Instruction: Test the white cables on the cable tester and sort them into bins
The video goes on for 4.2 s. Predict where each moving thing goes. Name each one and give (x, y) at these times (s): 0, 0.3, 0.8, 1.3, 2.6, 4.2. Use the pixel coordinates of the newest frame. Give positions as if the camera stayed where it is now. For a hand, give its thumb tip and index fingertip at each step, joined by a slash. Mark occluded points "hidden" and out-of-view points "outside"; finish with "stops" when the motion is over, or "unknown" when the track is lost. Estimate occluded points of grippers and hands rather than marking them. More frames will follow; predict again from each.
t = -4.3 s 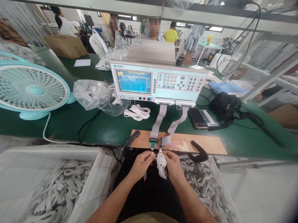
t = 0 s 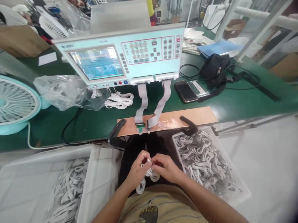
coiled white cable: (152, 172) (144, 180) (146, 151) (148, 146) (149, 147) hidden
coiled white cable: (141, 185) (135, 188) (140, 168) (133, 171) (135, 162) (159, 167)
left hand: (150, 161)/(150, 164) (144, 162)/(143, 167) (143, 144)/(141, 148) (140, 150)/(144, 141) (140, 135)/(142, 144) (162, 142)/(160, 148)
right hand: (153, 168)/(151, 168) (147, 171)/(146, 173) (150, 139)/(149, 142) (147, 136)/(147, 140) (145, 135)/(146, 138) unknown

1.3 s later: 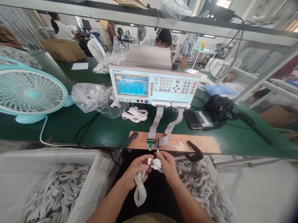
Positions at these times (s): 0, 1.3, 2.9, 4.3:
coiled white cable: (140, 188) (141, 179) (163, 190) (156, 169)
left hand: (150, 166)/(153, 158) (150, 151)/(149, 161) (168, 163)/(165, 169) (156, 162)/(153, 165)

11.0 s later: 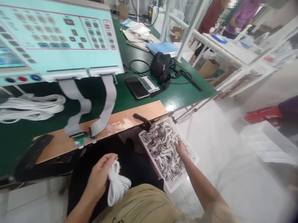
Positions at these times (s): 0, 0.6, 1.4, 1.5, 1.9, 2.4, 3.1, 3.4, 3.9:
coiled white cable: (114, 184) (106, 188) (110, 180) (112, 171) (100, 187) (101, 186) (106, 178) (103, 163) (96, 159)
coiled white cable: (123, 184) (111, 193) (92, 207) (90, 209) (82, 216) (96, 200) (96, 199) (81, 196) (83, 186)
left hand: (117, 155)/(117, 155) (100, 178)/(106, 165) (108, 180)/(109, 173) (112, 181)/(109, 169) (101, 184)/(103, 174) (98, 187)/(102, 175) (99, 185)/(105, 175) (98, 156)/(100, 160) (88, 152)/(93, 157)
right hand: (170, 139)/(170, 140) (110, 180)/(112, 179) (113, 171)/(111, 170) (115, 168)/(115, 167) (105, 178)/(101, 170) (107, 178)/(104, 182) (111, 166)/(110, 168) (101, 152)/(101, 155) (92, 146)/(96, 151)

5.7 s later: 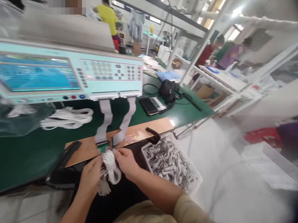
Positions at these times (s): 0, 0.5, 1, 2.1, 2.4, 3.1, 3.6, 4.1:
coiled white cable: (111, 167) (122, 176) (186, 158) hidden hidden hidden hidden hidden
coiled white cable: (103, 185) (114, 192) (130, 188) (115, 173) (114, 171) (113, 168) (109, 169) (111, 168)
left hand: (107, 156)/(107, 157) (120, 166)/(120, 166) (128, 161)/(127, 169) (113, 169)/(116, 171) (110, 162)/(111, 162) (105, 160)/(106, 168) (102, 157)/(109, 162) (103, 157)/(109, 161)
right hand: (113, 150)/(114, 158) (121, 160)/(122, 167) (182, 151)/(182, 154) (118, 159)/(116, 162) (115, 155)/(113, 158) (112, 153)/(111, 157) (112, 153)/(111, 158) (111, 154)/(109, 155)

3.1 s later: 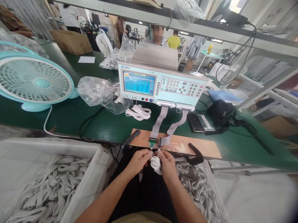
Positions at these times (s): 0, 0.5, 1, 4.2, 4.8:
coiled white cable: (156, 164) (154, 163) (155, 164) (153, 163) (156, 188)
right hand: (160, 151)/(157, 154) (159, 152)/(157, 155) (159, 152)/(156, 152) (159, 151)/(156, 154) (157, 164)/(158, 169)

